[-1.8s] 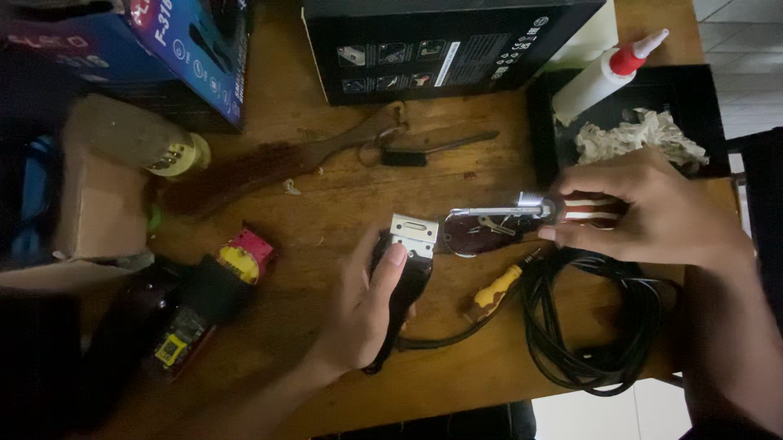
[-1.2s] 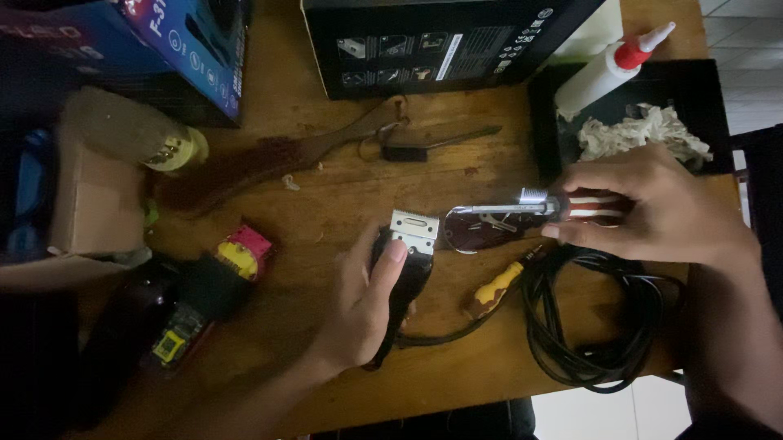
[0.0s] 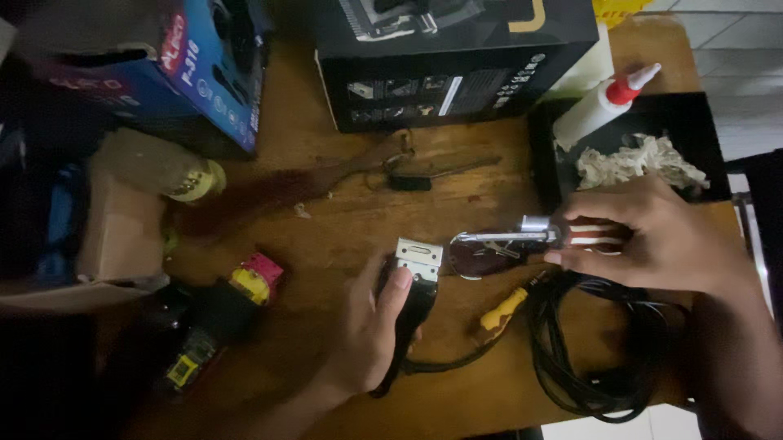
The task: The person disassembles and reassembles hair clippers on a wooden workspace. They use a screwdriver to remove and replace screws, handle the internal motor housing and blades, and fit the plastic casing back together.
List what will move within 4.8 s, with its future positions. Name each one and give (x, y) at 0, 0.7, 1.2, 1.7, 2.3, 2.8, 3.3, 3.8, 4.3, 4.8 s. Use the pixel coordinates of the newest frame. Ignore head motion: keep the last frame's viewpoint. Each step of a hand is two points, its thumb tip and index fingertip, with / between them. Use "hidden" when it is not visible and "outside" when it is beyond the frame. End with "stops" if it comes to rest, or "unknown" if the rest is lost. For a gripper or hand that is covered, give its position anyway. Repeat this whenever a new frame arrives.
black corded hair clipper: (411, 308) (413, 292) (418, 291) (410, 301) (401, 294) (391, 284) (422, 281) (423, 291) (413, 287) (417, 284)
flag-pattern screwdriver: (558, 236) (577, 222) (589, 218) (574, 235) (545, 248) (558, 227) (513, 218) (512, 233) (505, 218) (514, 224)
silver slotted clipper blade: (420, 254) (421, 244) (426, 242) (416, 252) (400, 232) (401, 224) (455, 249) (459, 259) (451, 248) (453, 248)
left hand: (403, 269)/(422, 270) (403, 261)/(392, 241) (397, 254)/(382, 249) (401, 263)/(413, 252) (388, 261)/(408, 258) (411, 275)/(409, 252) (445, 280)/(448, 269) (449, 275)/(454, 267) (439, 270)/(443, 267) (444, 268)/(442, 260)
right hand: (559, 256)/(563, 236) (577, 247)/(584, 226) (579, 245)/(599, 233) (578, 263)/(587, 250) (562, 267)/(560, 243) (563, 249)/(556, 228) (489, 258)/(489, 246) (487, 269)/(485, 255) (479, 257)/(479, 247) (482, 252)/(483, 243)

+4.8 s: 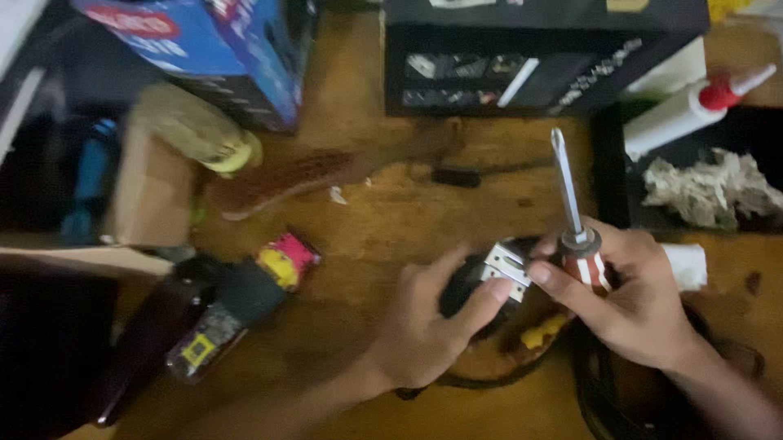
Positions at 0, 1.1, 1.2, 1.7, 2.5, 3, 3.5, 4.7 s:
black corded hair clipper: (469, 299) (472, 304) (470, 305) (469, 304) (464, 308) (450, 299) (439, 295) (452, 301)
flag-pattern screwdriver: (580, 243) (570, 249) (569, 246) (568, 238) (673, 182) (619, 221) (636, 237) (671, 217)
silver slotted clipper blade: (509, 263) (506, 268) (507, 270) (506, 271) (592, 226) (561, 268) (589, 277) (586, 250)
left hand: (505, 285)/(495, 275) (500, 287)/(498, 288) (500, 289)/(497, 291) (499, 290)/(493, 294) (479, 280)/(481, 289) (449, 257)/(467, 269) (428, 248)/(453, 258) (445, 272)/(475, 264)
right hand: (539, 271)/(540, 261) (533, 277)/(536, 264) (534, 277)/(536, 264) (535, 278)/(541, 277) (630, 230)/(633, 236) (599, 273)/(602, 274) (625, 286)/(625, 277) (604, 254)/(616, 244)

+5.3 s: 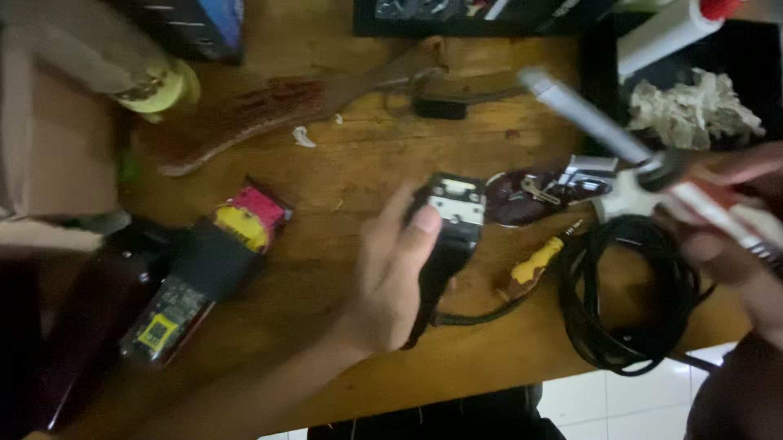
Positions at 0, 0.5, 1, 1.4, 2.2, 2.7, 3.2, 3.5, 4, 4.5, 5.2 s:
black corded hair clipper: (443, 253) (425, 257) (427, 254) (429, 252) (459, 256) (459, 253) (461, 254) (460, 257) stops
flag-pattern screwdriver: (663, 171) (653, 118) (473, 139) (455, 128) stops
yellow-handled screwdriver: (536, 265) (536, 265) (536, 265) (569, 243) (676, 174) (609, 146) (610, 184) (632, 178) (603, 160) stops
left hand: (425, 209)/(457, 216) (401, 203)/(439, 201) (403, 200)/(437, 201) (404, 199)/(439, 183) (463, 213)/(476, 220) (464, 215)/(473, 225) (466, 211)/(470, 230) (464, 212)/(470, 231) (461, 210)/(467, 224) (471, 219)/(484, 194) (471, 231)/(473, 220)
right hand: (635, 229)/(641, 181) (684, 141)/(691, 98) (513, 162)/(506, 131) (540, 302)/(507, 275) outside/(718, 157) (710, 32)/(630, 130) (691, 99)/(602, 147) (685, 65)/(615, 174) outside/(610, 162) (748, 27)/(587, 190) (771, 28)/(602, 153)

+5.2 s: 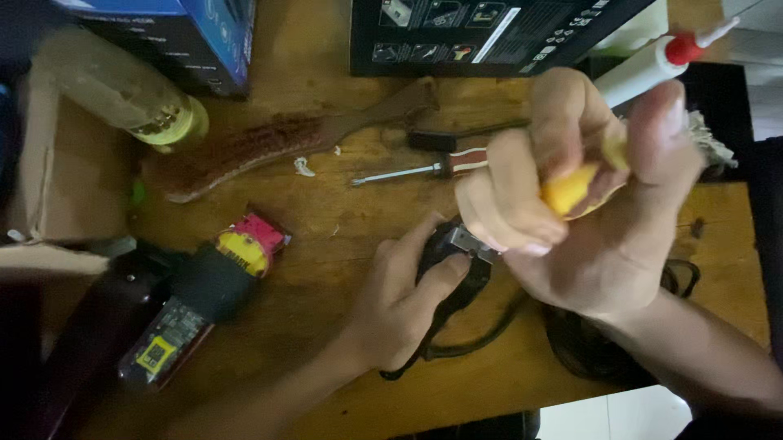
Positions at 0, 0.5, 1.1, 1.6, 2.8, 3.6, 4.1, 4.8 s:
black corded hair clipper: (448, 281) (443, 277) (443, 280) (443, 277) (441, 277) (441, 271) stops
yellow-handled screwdriver: (573, 189) (616, 187) (579, 198) (581, 207) (601, 202) (619, 166) (643, 170) (618, 204)
left hand: (463, 257)/(464, 247) (463, 261)/(458, 262) (466, 266)/(467, 256) (467, 264)/(460, 263) (465, 267)/(456, 266) (462, 268)/(453, 269) (465, 274)/(451, 272) (459, 261)/(454, 265)
right hand: (697, 89)/(573, 186) (744, 86)/(595, 194) (736, 110)/(579, 203) (714, 111)/(577, 194) (739, 91)/(605, 201) (747, 128)/(585, 200) (719, 102)/(602, 201) (712, 129)/(609, 206)

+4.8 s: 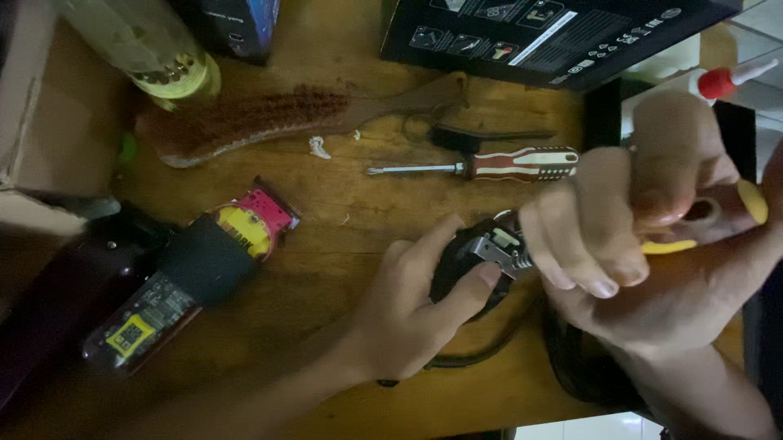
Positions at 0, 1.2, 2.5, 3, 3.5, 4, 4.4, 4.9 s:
yellow-handled screwdriver: (679, 232) (665, 238) (689, 229) (682, 222) (700, 198) (697, 211) (743, 230) (699, 239)
left hand: (496, 271)/(485, 275) (501, 282)/(490, 272) (503, 280)/(489, 269) (510, 284)/(497, 263) (512, 289)/(493, 266) (508, 284)/(495, 271) (500, 277)/(488, 266) (498, 279)/(487, 272)
right hand: outside/(669, 233) outside/(698, 215) (781, 177)/(664, 220) (758, 149)/(670, 200) (769, 163)/(695, 199) outside outside/(769, 217) (733, 253)/(732, 260)

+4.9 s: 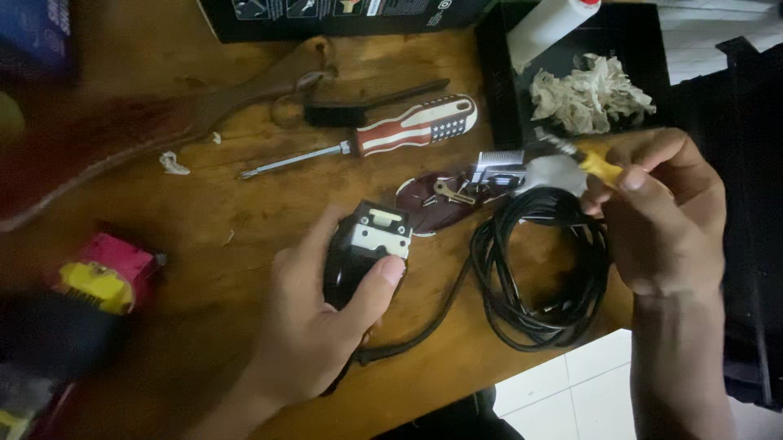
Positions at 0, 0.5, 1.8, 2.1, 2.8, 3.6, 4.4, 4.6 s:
black corded hair clipper: (356, 269) (356, 271) (360, 265) (359, 264) (347, 288) (344, 291) (336, 289) (333, 285)
flag-pattern screwdriver: (356, 144) (356, 144) (356, 144) (356, 144) (356, 144) (356, 144) (328, 132) (338, 129)
yellow-handled screwdriver: (602, 169) (583, 205) hidden hidden hidden hidden hidden hidden
silver slotted clipper blade: (499, 176) (499, 176) (499, 176) (499, 176) (492, 189) (447, 202) (407, 230) (407, 230)
left hand: (396, 267)/(388, 259) (398, 263)/(387, 261) (399, 261)/(390, 253) (396, 260)/(387, 252) (388, 278)/(382, 267) (381, 284)/(379, 255) (370, 293)/(369, 262) (369, 295)/(369, 264)
right hand: (633, 177)/(636, 183) (601, 203)/(562, 157) (505, 186)/(493, 145) (511, 195)/(517, 137) (480, 216)/(465, 161) (443, 223)/(430, 160) (391, 124)/(329, 78) (382, 126)/(339, 80)

